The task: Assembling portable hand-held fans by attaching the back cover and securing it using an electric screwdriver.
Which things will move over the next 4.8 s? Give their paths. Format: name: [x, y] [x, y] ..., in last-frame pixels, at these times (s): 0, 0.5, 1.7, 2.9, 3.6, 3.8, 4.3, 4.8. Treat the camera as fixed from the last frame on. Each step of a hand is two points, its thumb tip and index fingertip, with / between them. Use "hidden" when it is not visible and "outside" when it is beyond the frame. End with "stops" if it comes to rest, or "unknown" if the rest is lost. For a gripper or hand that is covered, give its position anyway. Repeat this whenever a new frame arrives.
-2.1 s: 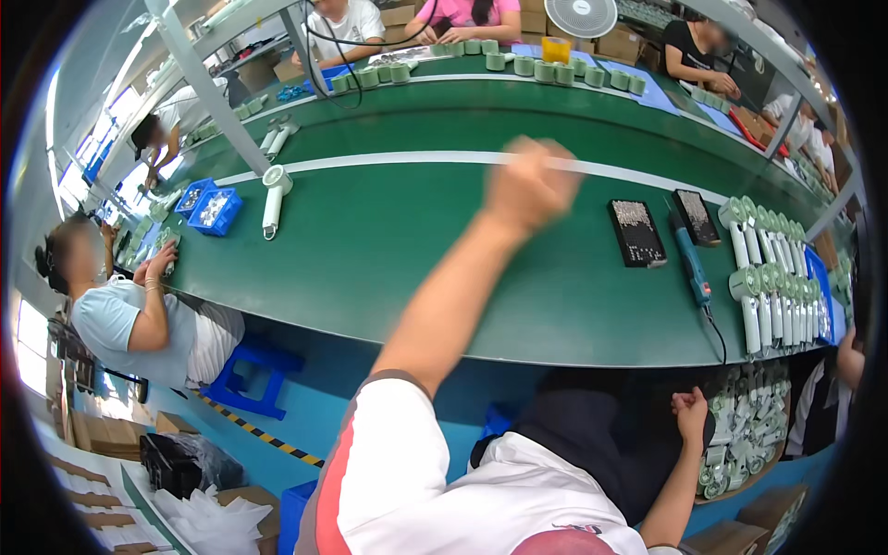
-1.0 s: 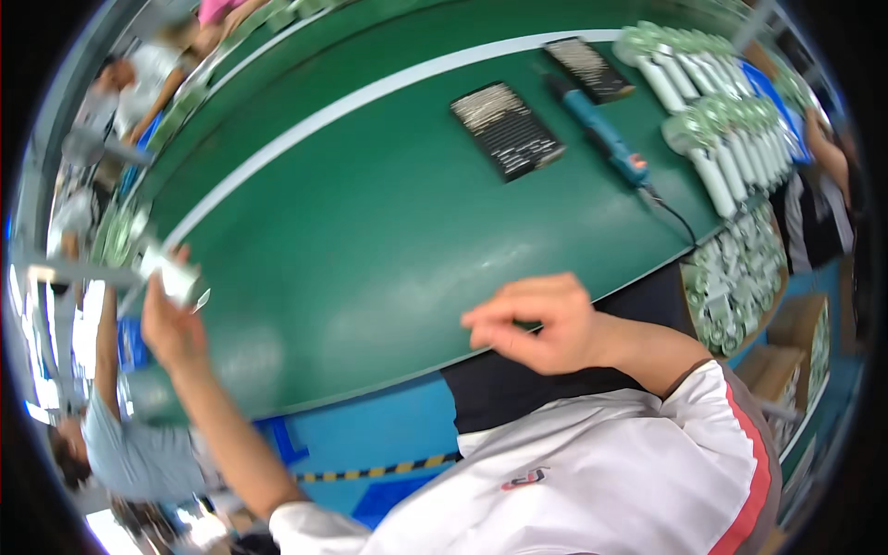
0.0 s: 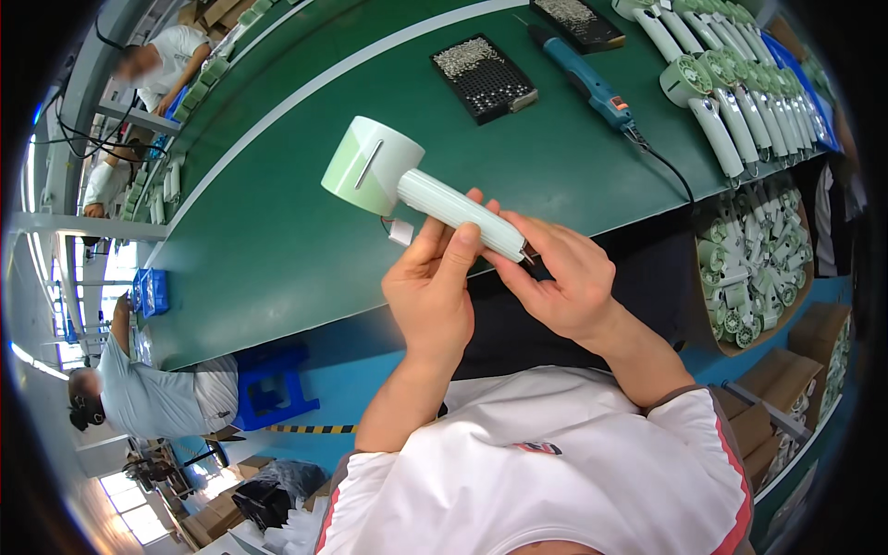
white and mint hand-held fan: [419, 191] [436, 180] [401, 207] [393, 260] [419, 170] [376, 116] [390, 90] [408, 90]
teal corded electric screwdriver: [584, 79] [584, 79] [584, 79] [584, 79] [584, 79] [581, 76] [607, 87] outside
left hand: [469, 225]/[459, 192] [487, 211]/[489, 192] [391, 252]/[433, 191] [446, 293]/[460, 264] [447, 207]/[477, 193] [399, 126]/[423, 133] [434, 93]/[446, 111] [450, 104]/[456, 129]
right hand: [498, 253]/[512, 214] [512, 247]/[529, 208] [488, 307]/[479, 248] [462, 321]/[490, 282] [491, 266]/[491, 227] [597, 75]/[568, 38] [593, 75]/[557, 55] outside

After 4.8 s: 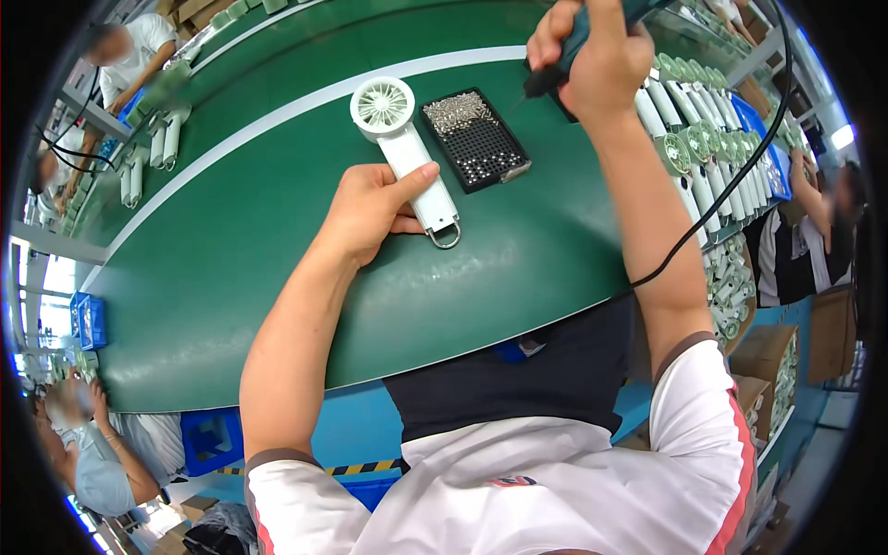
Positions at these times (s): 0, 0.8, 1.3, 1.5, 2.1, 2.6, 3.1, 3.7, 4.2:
teal corded electric screwdriver: [590, 31] [584, 71] [561, 67] [563, 60] [628, 83] [616, 158] [588, 149] [567, 210] [612, 189]
right hand: outside [560, 33]/[540, 38] [514, 41]/[509, 53] [516, 37]/[509, 45] [605, 54]/[570, 24] [601, 166]/[514, 99] [506, 175]/[477, 148] [448, 238]/[440, 193] [588, 178]/[587, 147]

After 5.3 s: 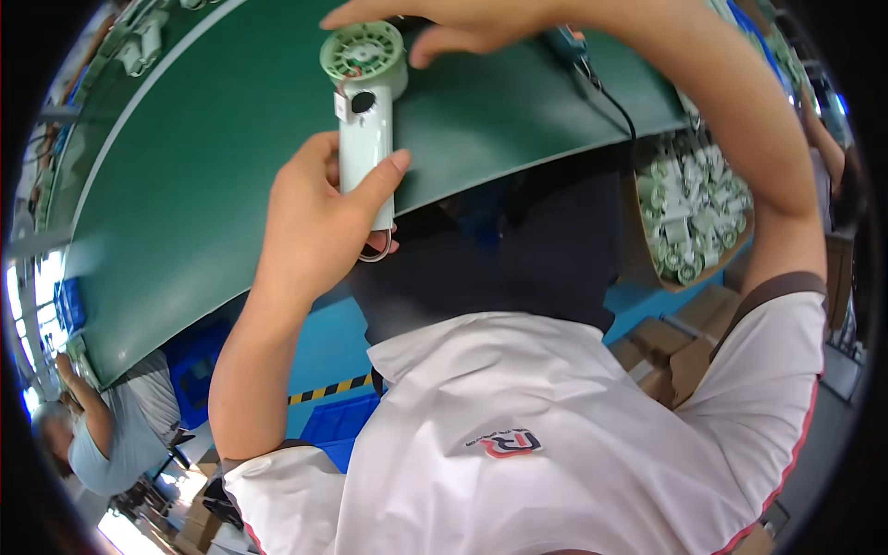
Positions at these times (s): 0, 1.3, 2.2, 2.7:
white and mint hand-held fan: [365, 122] [414, 129] [404, 133] [397, 140]
left hand: [405, 158]/[370, 161] [373, 114]/[379, 70] [383, 69]/[385, 65] [370, 68]/[391, 55]
right hand: [402, 51]/[325, 8] [431, 60]/[332, 59] [415, 75]/[335, 62] [421, 91]/[353, 53]

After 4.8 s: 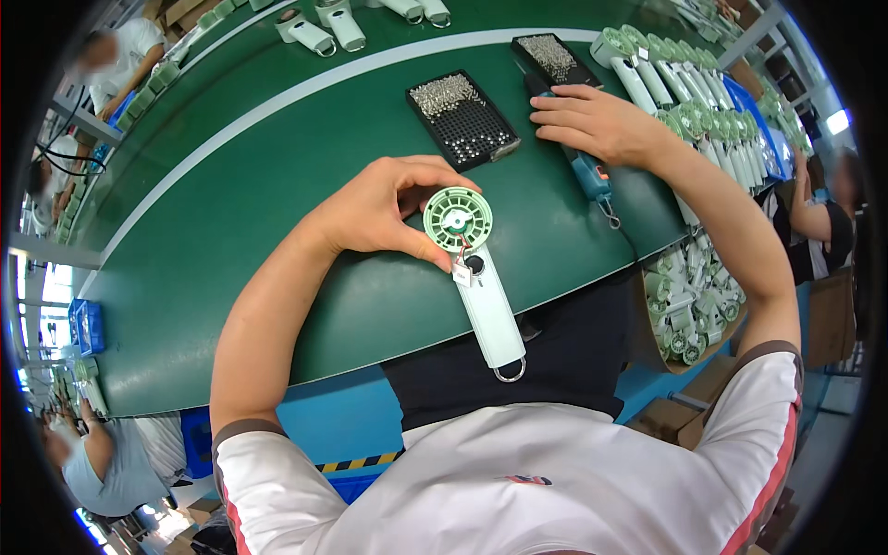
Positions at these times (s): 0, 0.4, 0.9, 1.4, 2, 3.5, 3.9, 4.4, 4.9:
white and mint hand-held fan: [476, 275] [483, 274] [485, 274] [486, 273] [487, 275] [489, 276] [490, 273] [490, 296] [485, 282]
teal corded electric screwdriver: [577, 150] [614, 30] [563, 46] [543, 52] [533, 46] [564, 106] [557, 97] [410, 151] [605, 62]
left hand: [448, 271]/[479, 197] [454, 279]/[478, 200] [452, 281]/[475, 201] [459, 275]/[479, 201] [453, 279]/[476, 199] [457, 277]/[480, 201] [455, 270]/[472, 210] [429, 232]/[450, 164] [448, 253]/[461, 192]
right hand: [572, 141]/[542, 122] outside outside/[515, 9] [514, 10]/[497, 19] [491, 19]/[483, 28] [581, 144]/[433, 105] [446, 174]/[408, 128] [369, 245]/[358, 178] [486, 160]/[431, 119]

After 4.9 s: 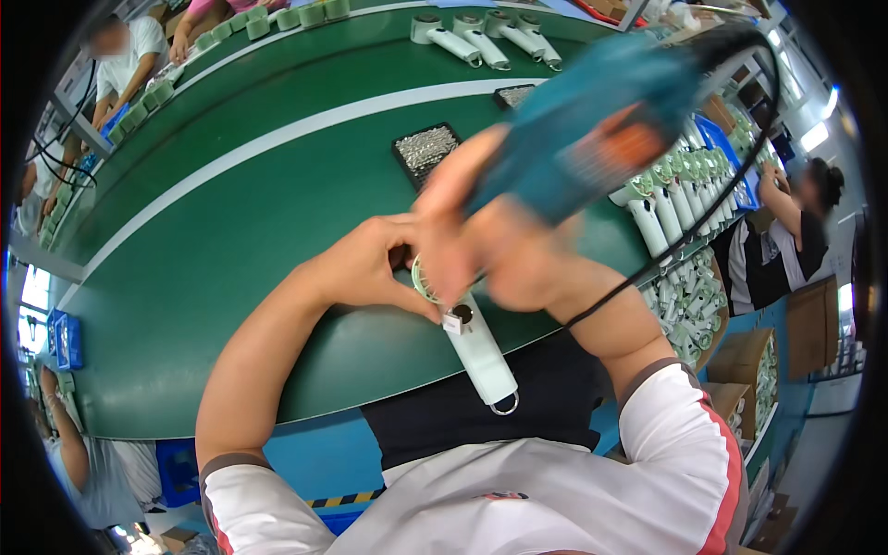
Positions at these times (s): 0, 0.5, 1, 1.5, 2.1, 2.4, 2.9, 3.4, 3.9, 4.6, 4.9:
teal corded electric screwdriver: [583, 139] [531, 93] [514, 102] [493, 93] [590, 127] [573, 150] [526, 129] [474, 132] [584, 98] [548, 101] [538, 103]
left hand: [431, 299]/[444, 241] [438, 318]/[459, 251] [434, 322]/[458, 249] [442, 316]/[463, 250] [440, 319]/[464, 252] [441, 319]/[458, 249] [443, 315]/[446, 257] [437, 312]/[430, 263] [440, 318]/[461, 255] stops
right hand: [475, 226]/[429, 186] [491, 74]/[475, 79] [479, 78]/[463, 87] [447, 79]/[443, 89] [593, 88]/[519, 70] [556, 152]/[468, 117] [429, 174]/[410, 156] [395, 179]/[394, 182] [547, 69]/[522, 69] unknown

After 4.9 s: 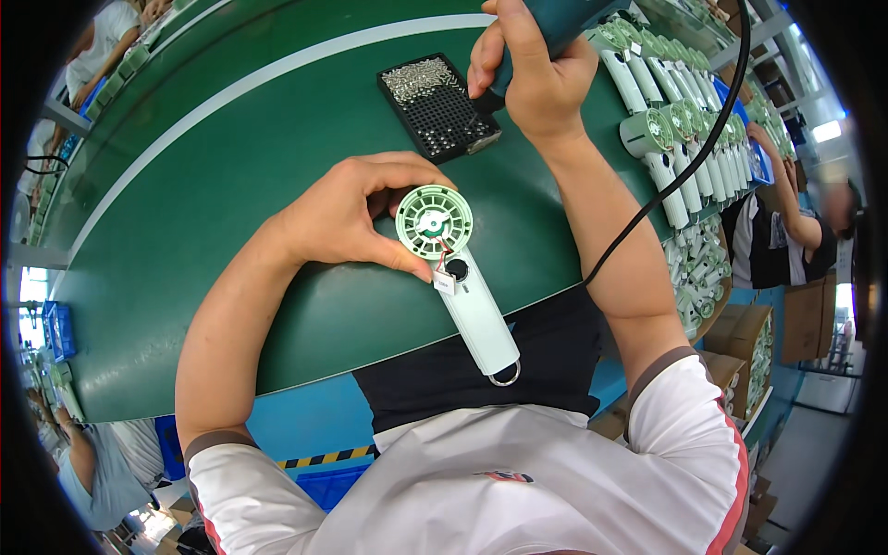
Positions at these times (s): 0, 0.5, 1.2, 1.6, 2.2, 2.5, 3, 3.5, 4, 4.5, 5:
white and mint hand-held fan: [458, 277] [460, 276] [458, 262] [458, 261] [455, 271] [449, 272] [457, 255] [452, 258] [462, 234] [511, 230] [506, 239]
teal corded electric screwdriver: [548, 28] [540, 19] [639, 45] [596, 28] [496, 63] [455, 72] [744, 85] [528, 113] [520, 101] stops
left hand: [422, 280]/[448, 197] [422, 279]/[449, 194] [430, 261]/[445, 186] [430, 261]/[448, 185] [419, 267]/[433, 188] [411, 265]/[425, 191] [424, 253]/[445, 178] [419, 254]/[437, 180] [427, 234]/[427, 164] [450, 283]/[445, 131] [442, 262]/[438, 141]
right hand: outside/[489, 9] [487, 0]/[476, 13] [662, 0]/outside [562, 30]/[466, 14] [407, 170]/[399, 104] [392, 174]/[399, 139] [684, 53]/outside [529, 115]/[494, 87] [510, 276]/[513, 196] [558, 288]/[579, 239] [552, 301]/[577, 255]

